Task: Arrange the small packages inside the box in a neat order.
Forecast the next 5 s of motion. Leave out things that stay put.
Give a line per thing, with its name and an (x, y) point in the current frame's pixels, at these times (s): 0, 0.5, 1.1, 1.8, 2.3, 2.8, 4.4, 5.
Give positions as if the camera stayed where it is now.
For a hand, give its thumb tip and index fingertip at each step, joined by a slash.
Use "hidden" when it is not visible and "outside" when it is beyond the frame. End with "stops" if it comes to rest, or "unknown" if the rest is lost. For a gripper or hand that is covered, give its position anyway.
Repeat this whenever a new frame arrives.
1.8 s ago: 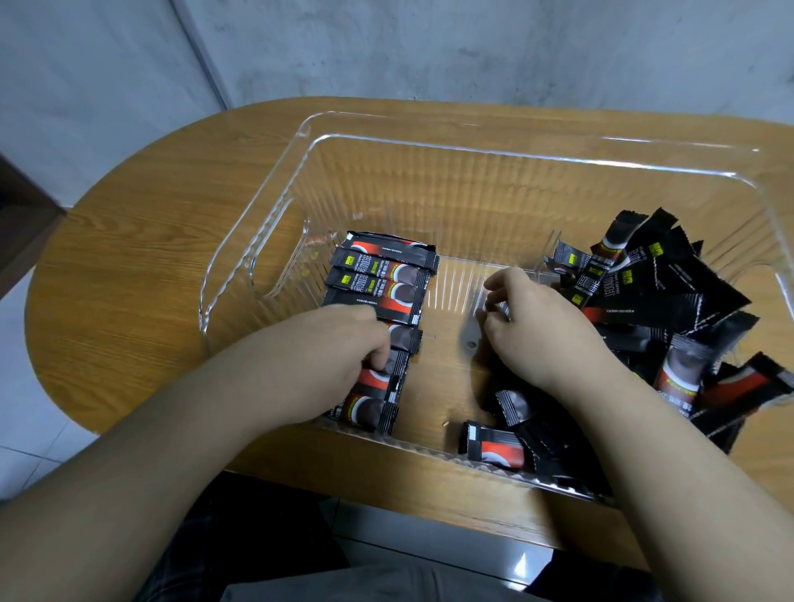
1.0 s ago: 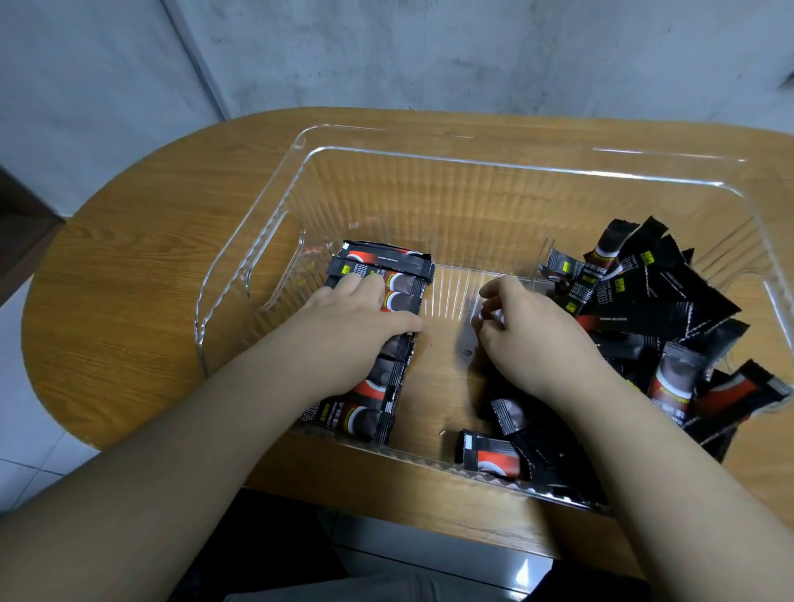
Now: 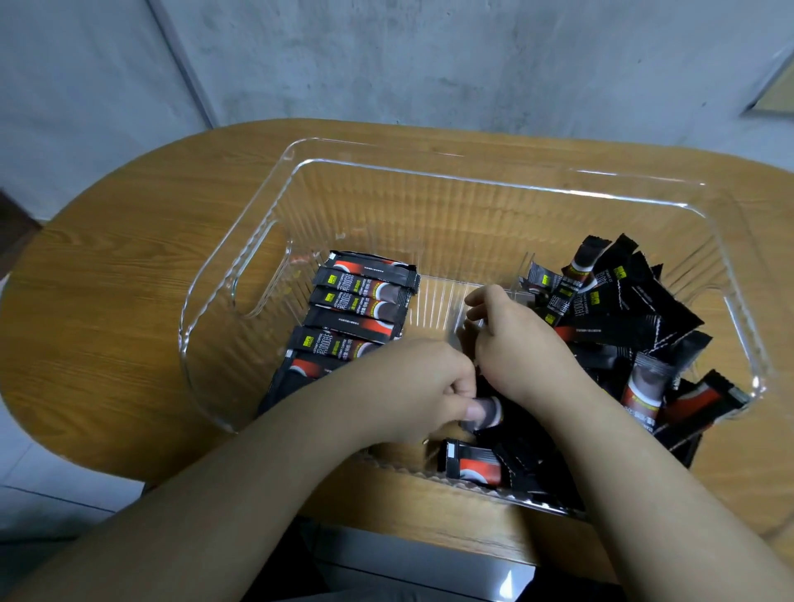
black coffee stick packet: (489, 413) (393, 321) (391, 327) hidden hidden (344, 346) stops
black and red coffee stick packet: (486, 469) (486, 469) (486, 469) (486, 469) (486, 469) (484, 470) (349, 435) (339, 433)
left hand: (485, 406)/(457, 413) (350, 302)/(359, 305) (400, 329)/(405, 294) unknown
right hand: (488, 330)/(469, 296) (441, 293)/(453, 340) (461, 284)/(457, 324) (456, 288)/(462, 326) (456, 290)/(458, 326) (458, 290)/(454, 317) (454, 297)/(453, 322) (451, 297)/(452, 320)

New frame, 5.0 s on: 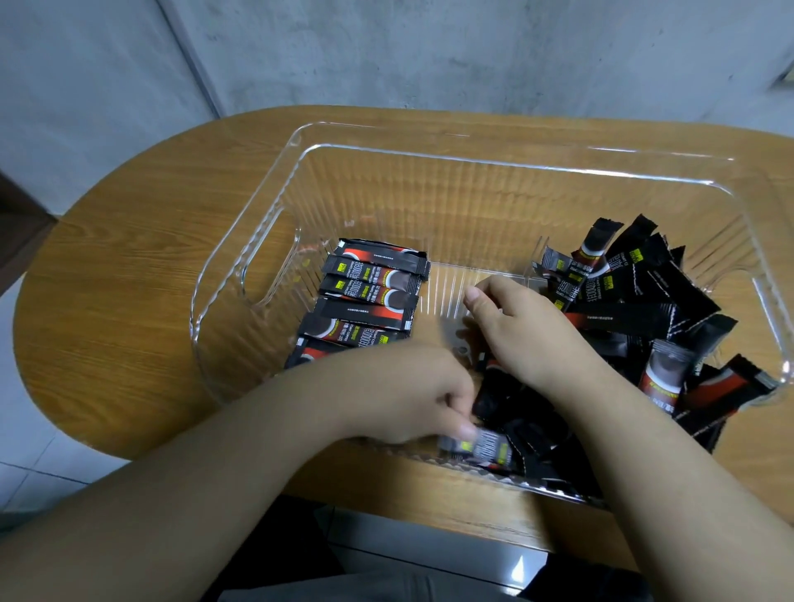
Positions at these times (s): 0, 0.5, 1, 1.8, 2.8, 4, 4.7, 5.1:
black coffee stick packet: (489, 448) (375, 385) (379, 397) hidden hidden (318, 368) stops
black coffee stick packet: hidden (491, 452) (491, 452) (456, 407) (404, 379) (366, 358) (336, 341) (336, 341)
left hand: (481, 431)/(455, 432) (339, 351)/(342, 358) (400, 378)/(412, 369) (435, 386)/(420, 384) (425, 367)/(439, 365) (334, 331)/(400, 316) (507, 437)/(489, 395) (503, 433)/(467, 385)
right hand: (462, 283)/(464, 307) (463, 286)/(462, 307) (462, 286)/(464, 309) (460, 289)/(466, 309) (459, 289)/(465, 310) (466, 289)/(466, 309) (508, 294)/(480, 289) (526, 278)/(505, 267)

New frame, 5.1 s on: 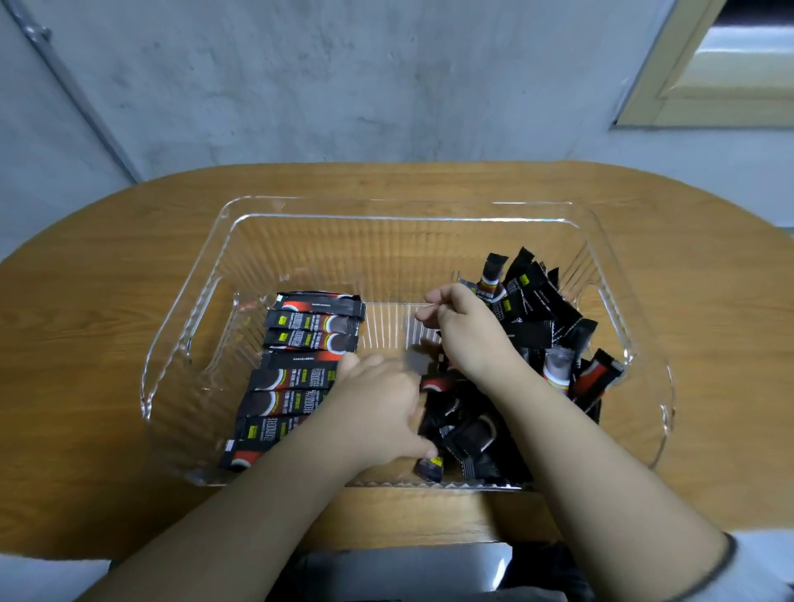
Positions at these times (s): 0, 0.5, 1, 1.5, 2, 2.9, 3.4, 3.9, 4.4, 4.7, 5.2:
black and red coffee stick packet: (443, 386) (441, 388) (340, 347) (336, 344) (327, 345) (306, 348) stops
black coffee stick packet: (433, 462) (433, 462) (433, 462) (433, 462) (433, 462) (408, 417) (348, 353) (313, 332) stops
black and red coffee stick packet: hidden hidden hidden hidden hidden hidden (422, 388) (422, 388) (422, 388) (422, 388) (425, 356)
left hand: (446, 446)/(410, 410) (449, 396)/(429, 366) (318, 337)/(324, 318) (290, 342)/(370, 309) (297, 353)/(381, 353) (384, 422)/(372, 420) (316, 352)/(328, 329) (265, 322)/(293, 306) (307, 330)/(373, 334) (382, 328)/(403, 336) (414, 359)/(389, 366)
right hand: (446, 309)/(426, 301) (449, 299)/(431, 293) (428, 293)/(418, 307) (425, 295)/(418, 308) (425, 297)/(418, 310) (424, 295)/(418, 308) (420, 303)/(416, 314) (418, 301)/(414, 314) (424, 301)/(415, 311) (431, 298)/(418, 303) (447, 300)/(428, 294)

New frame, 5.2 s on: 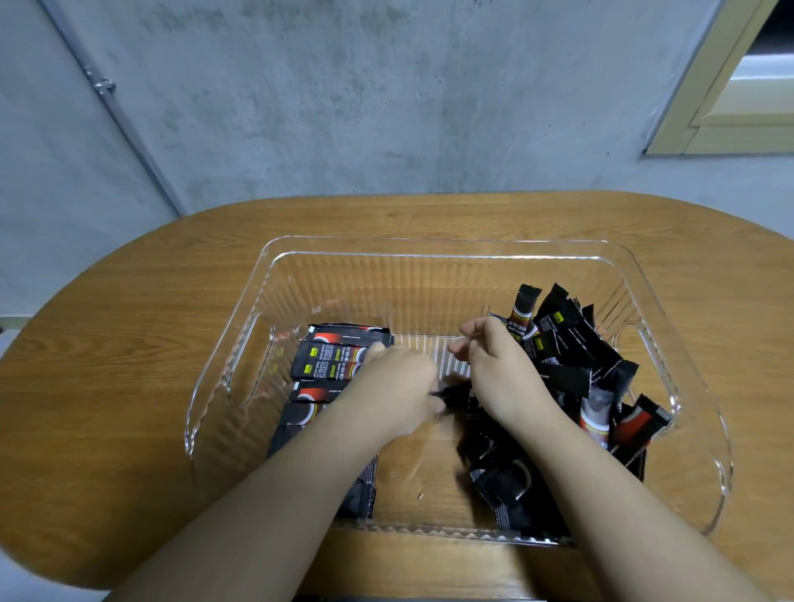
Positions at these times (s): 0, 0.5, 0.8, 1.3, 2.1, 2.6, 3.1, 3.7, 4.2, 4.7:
black and red coffee stick packet: (457, 395) (353, 346) (379, 353) (382, 349) (369, 348) (359, 348) (359, 348) (359, 348) (365, 355) (302, 366)
black coffee stick packet: (521, 313) (521, 313) (521, 313) (521, 313) (508, 315) (369, 318) (374, 346) (366, 332) (314, 334) (314, 334)
left hand: (444, 395)/(419, 402) (310, 343)/(329, 332) (355, 351)/(407, 333) (351, 341)/(418, 330) (472, 289)/(494, 288) (330, 301)/(342, 308) (374, 352)/(398, 336) (337, 340)/(363, 319) (324, 361)/(377, 330) (314, 447)/(343, 417)
right hand: (478, 335)/(458, 330) (460, 348)/(446, 344) (459, 346)/(445, 342) (466, 354)/(444, 348) (443, 395)/(424, 372) (427, 403)/(413, 356) (429, 399)/(410, 358) (427, 401)/(410, 358) (442, 387)/(422, 354) (460, 395)/(461, 386)

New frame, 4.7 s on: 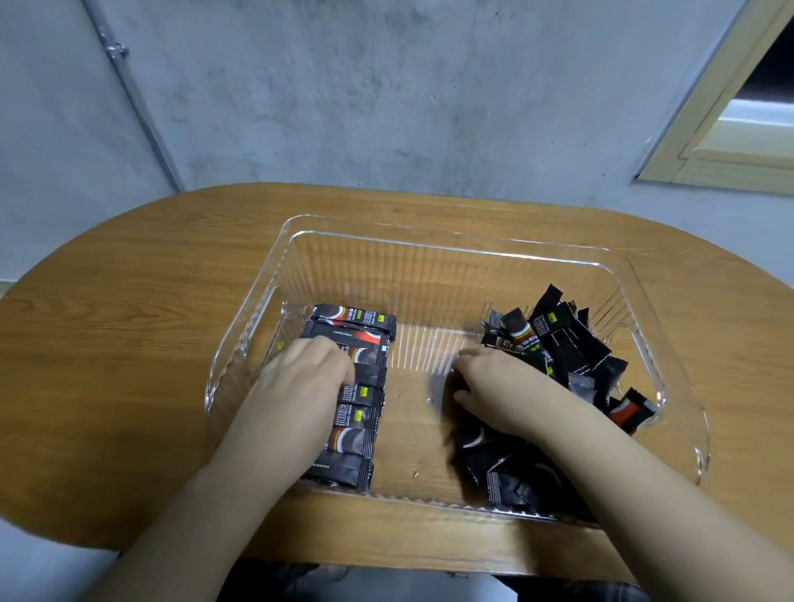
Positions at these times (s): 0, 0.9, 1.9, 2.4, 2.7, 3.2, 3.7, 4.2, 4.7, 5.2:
black and red coffee stick packet: hidden (426, 412) (429, 378) (419, 351) (441, 349) (400, 330) (400, 331) (414, 336) (404, 348) (405, 373)
left hand: (315, 423)/(348, 394) (346, 376)/(355, 354) (414, 388)/(412, 375) (385, 339)/(393, 337) (417, 371)/(449, 352) (404, 373)/(435, 326) (410, 370)/(436, 328) (386, 359)/(392, 333) (373, 342)/(377, 325) (391, 353)/(410, 343)
right hand: (458, 384)/(458, 377) (411, 422)/(402, 384) (425, 396)/(436, 365) (432, 392)/(445, 356) (433, 389)/(442, 346) (432, 386)/(437, 337) (430, 388)/(441, 339) (422, 397)/(439, 345) stops

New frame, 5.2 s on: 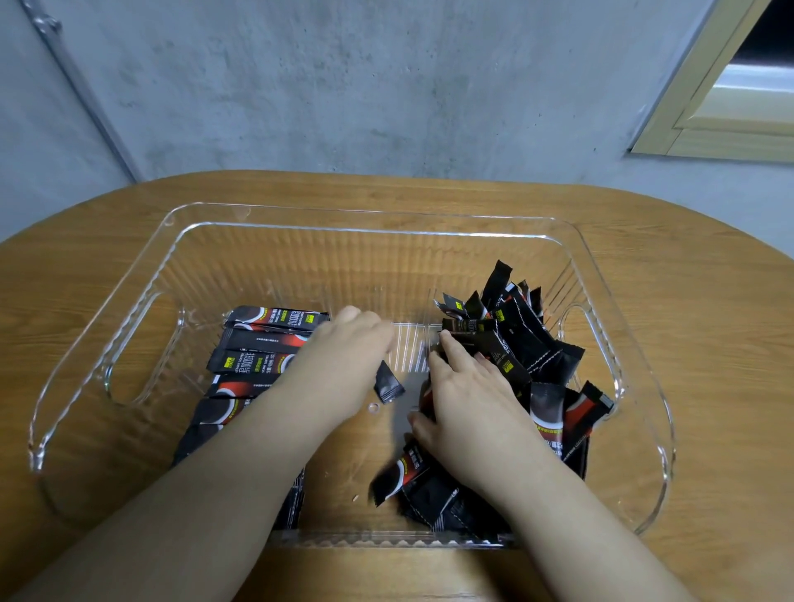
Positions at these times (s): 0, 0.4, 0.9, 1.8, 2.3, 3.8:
black and red coffee stick packet: (383, 377) (399, 336) (375, 328) (380, 336) stops
left hand: (368, 354)/(388, 342) (378, 352)/(386, 337) (379, 365)/(397, 345) (278, 345)/(352, 342) (280, 373)/(350, 379) (270, 434)/(333, 472)

